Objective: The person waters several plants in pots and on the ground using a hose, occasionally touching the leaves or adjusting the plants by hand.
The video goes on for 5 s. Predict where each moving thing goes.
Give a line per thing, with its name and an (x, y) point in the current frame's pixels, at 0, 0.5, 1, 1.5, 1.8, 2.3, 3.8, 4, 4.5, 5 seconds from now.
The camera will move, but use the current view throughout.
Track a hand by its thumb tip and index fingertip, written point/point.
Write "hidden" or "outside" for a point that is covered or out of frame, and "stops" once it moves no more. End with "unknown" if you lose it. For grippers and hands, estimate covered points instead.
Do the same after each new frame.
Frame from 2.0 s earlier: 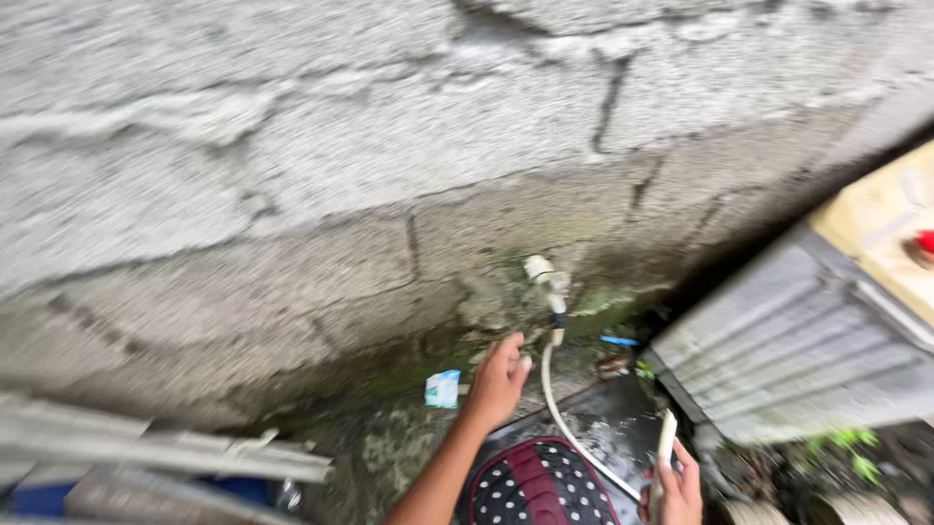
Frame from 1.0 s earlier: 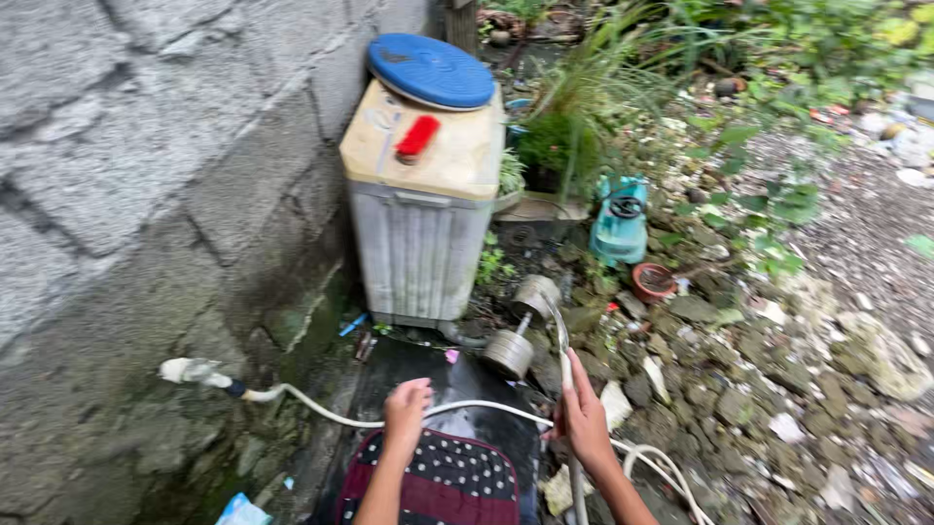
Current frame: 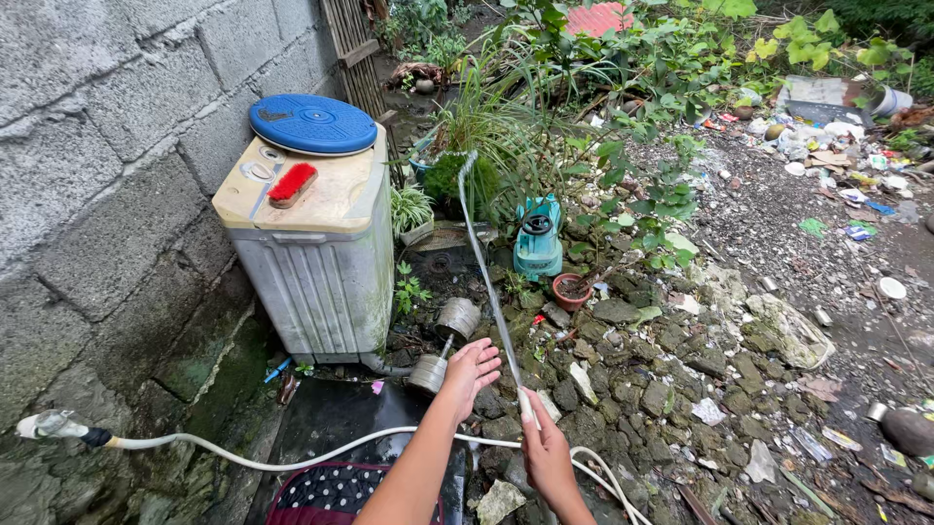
white garden hose: (527, 410) (525, 403) (535, 399) (546, 380) (527, 389) (514, 380) (550, 240) (548, 244) (541, 247) (556, 250)
left hand: (477, 347)/(489, 342) (470, 331)/(483, 326) (473, 321)/(482, 317) (458, 315)/(469, 311) (445, 315)/(458, 311) (439, 300)/(453, 297) (422, 142)/(446, 151) (413, 147)/(438, 156) (385, 150)/(413, 156) (391, 148)/(416, 155)
right hand: (523, 418)/(524, 391) (522, 408)/(524, 383) (530, 404)/(535, 380) (544, 387)/(545, 360) (527, 396)/(525, 366) (512, 387)/(514, 357) (548, 249)/(552, 218) (545, 253)/(548, 223) (538, 253)/(537, 225) (555, 256)/(555, 228)

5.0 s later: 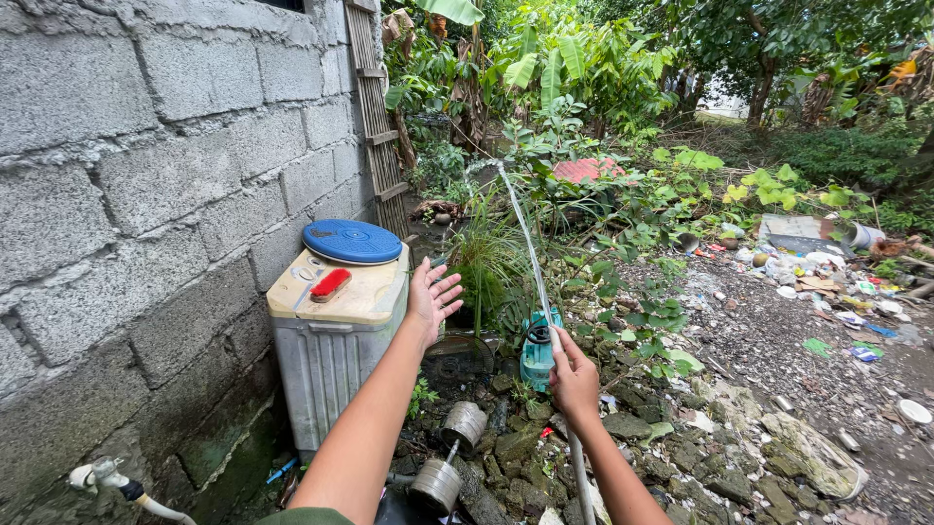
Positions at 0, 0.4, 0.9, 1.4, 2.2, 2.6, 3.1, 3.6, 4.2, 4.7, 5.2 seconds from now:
white garden hose: (556, 344) (565, 355) (586, 402) (590, 408) (544, 350) (542, 329) (549, 311) (536, 320) (514, 355) (496, 359) (480, 350)
left hand: (426, 261)/(444, 267) (443, 266)/(461, 272) (477, 315)/(494, 321) (463, 369)/(480, 376) (460, 358)/(471, 364) (481, 338)/(489, 344) (510, 341)/(514, 348) (498, 344)/(502, 349) (473, 371)/(477, 376) (459, 367)/(462, 372) (441, 350)/(445, 356)
right hand: (555, 349)/(555, 326) (565, 361)/(562, 338) (588, 405)/(579, 383) (591, 414)/(585, 394) (548, 352)/(537, 344) (547, 330)/(538, 325) (552, 312)/(544, 307) (542, 319)/(531, 318) (518, 352)/(507, 354) (499, 356)/(491, 358) (483, 347)/(477, 350)

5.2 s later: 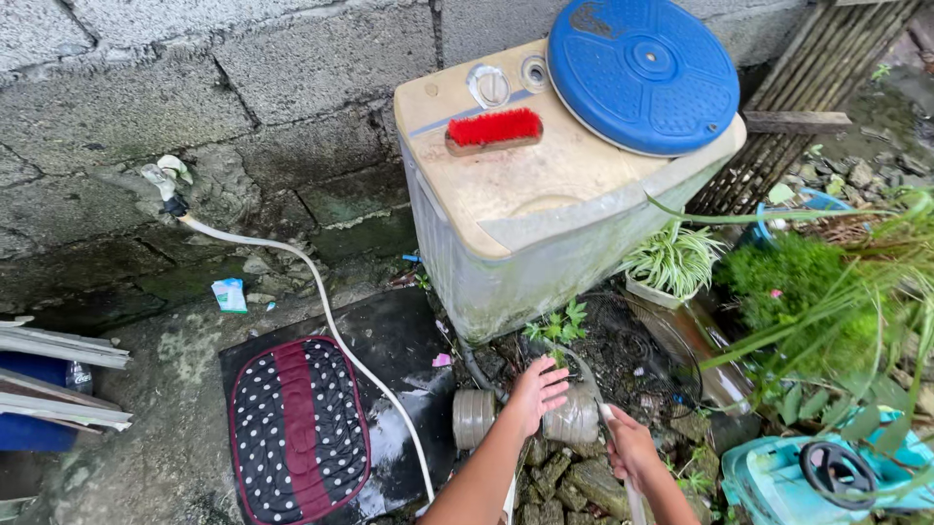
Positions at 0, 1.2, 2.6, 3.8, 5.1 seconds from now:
white garden hose: (607, 416) (593, 401) (653, 420) (696, 421) (811, 504)
left hand: (544, 358)/(554, 361) (556, 340)/(564, 340) (635, 341)/(645, 333) (636, 325)/(647, 323) (655, 369)/(663, 364)
right hand: (611, 421)/(608, 407) (595, 404)/(593, 389) (654, 428)/(654, 404) (694, 429)/(698, 405) (806, 512)/(821, 489)

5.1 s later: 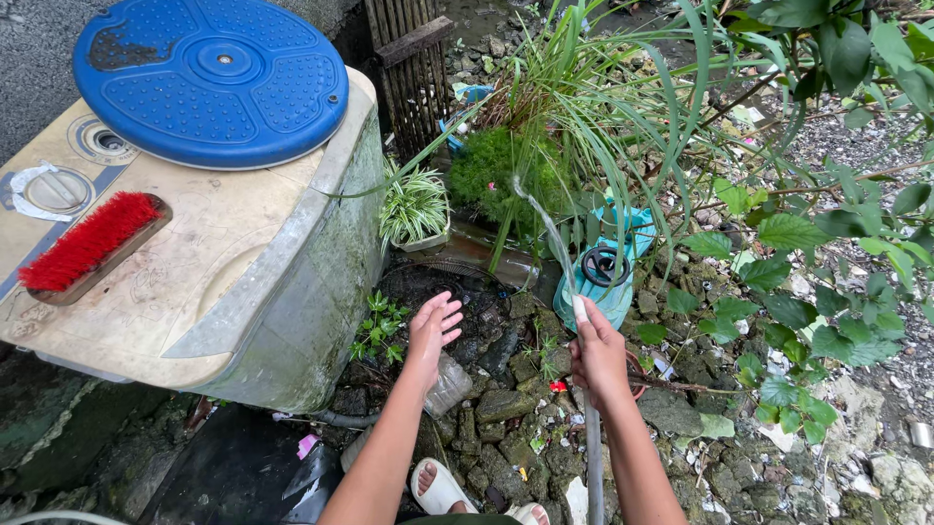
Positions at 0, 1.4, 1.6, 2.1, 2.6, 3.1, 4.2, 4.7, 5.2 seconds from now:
white garden hose: (581, 314) (585, 310) (610, 303) (620, 305) (602, 327) (649, 353) (673, 372) (678, 397) (661, 477)
left hand: (442, 304)/(448, 292) (444, 302)/(455, 292) (447, 302)/(457, 293) (453, 304)/(463, 294) (463, 307)/(473, 298) (481, 317)/(490, 310) (555, 322)/(560, 315) (559, 322)/(567, 328) (573, 373)/(577, 365)
right hand: (580, 323)/(580, 297) (585, 321)/(582, 294) (610, 314)/(611, 287) (621, 315)/(619, 289) (604, 334)/(600, 310) (652, 359)/(646, 339) (681, 383)/(673, 359) (686, 408)/(673, 382) (667, 484)/(654, 465)

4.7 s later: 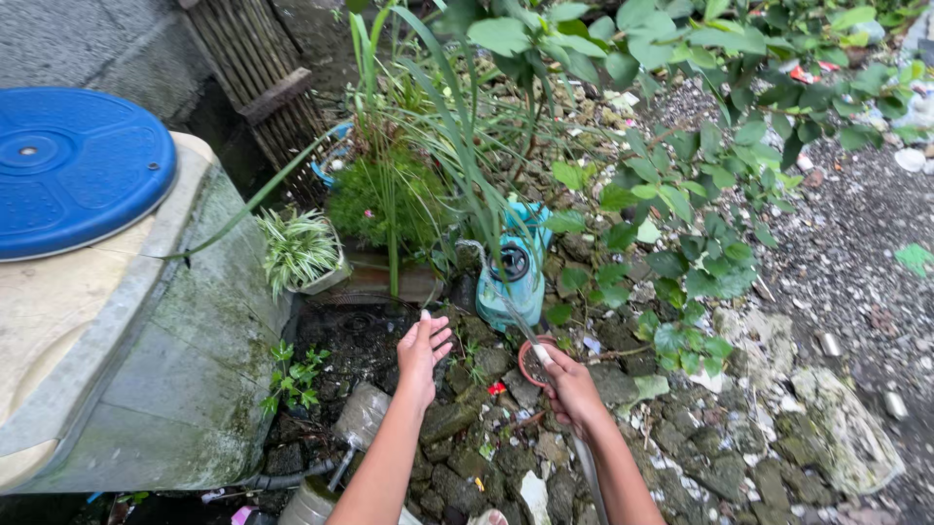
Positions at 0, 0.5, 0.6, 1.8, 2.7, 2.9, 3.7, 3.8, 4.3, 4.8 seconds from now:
white garden hose: (544, 357) (570, 438) (575, 441) (629, 375) (630, 353) (629, 353) (625, 351) (622, 351) (619, 355) (645, 405)
left hand: (426, 316)/(440, 320) (455, 361)/(463, 353) (460, 362)/(469, 355) (598, 311)/(606, 310) (582, 293)/(599, 289) (585, 297)/(597, 293) (578, 299)/(593, 296) (578, 298)/(594, 294) (568, 296)/(578, 293) (482, 371)/(492, 370)
right hand: (550, 365)/(540, 344) (574, 443)/(564, 429) (578, 443)/(566, 433) (632, 381)/(627, 360) (635, 359)/(630, 338) (633, 358)/(628, 336) (631, 358)/(623, 337) (629, 358)/(619, 338) (625, 362)/(617, 341) (646, 405)/(642, 393)

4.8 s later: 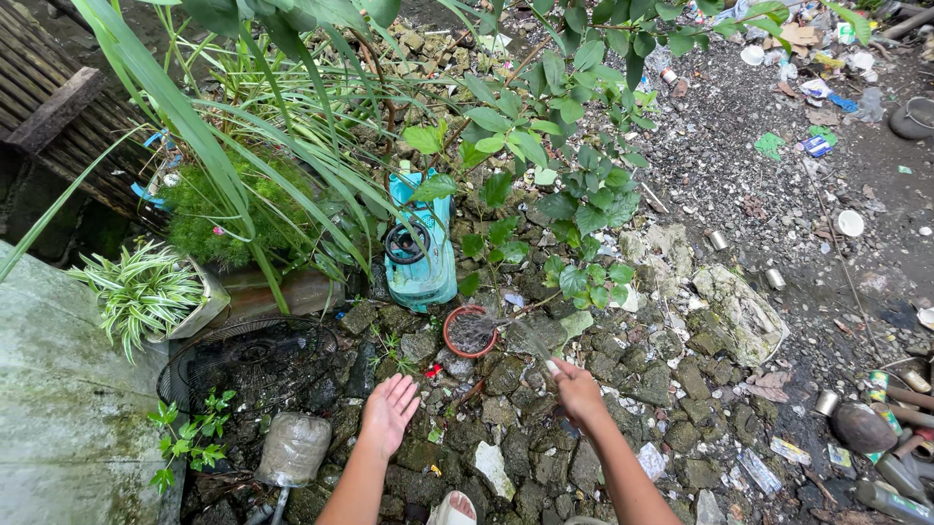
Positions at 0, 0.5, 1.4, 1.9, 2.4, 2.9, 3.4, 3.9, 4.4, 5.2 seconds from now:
white garden hose: (555, 369) (551, 369) (554, 371) (556, 375) (565, 375) (571, 373) (554, 363) (556, 317) (468, 366) (360, 395)
left hand: (387, 382)/(400, 375) (373, 393)/(387, 384) (383, 385)/(399, 376) (378, 390)/(392, 380) (382, 392)/(397, 382) (394, 390)/(408, 380) (394, 391)/(408, 382) (381, 392)/(396, 381) (345, 387)/(362, 373) (262, 384)/(284, 366)
right hand: (555, 370)/(550, 358) (552, 369)/(547, 360) (555, 373)/(549, 363) (559, 376)/(554, 366) (566, 376)/(561, 365) (575, 376)/(569, 363) (557, 369)/(551, 349) (558, 324)/(551, 295) (460, 379)/(458, 347) (351, 410)/(352, 375)

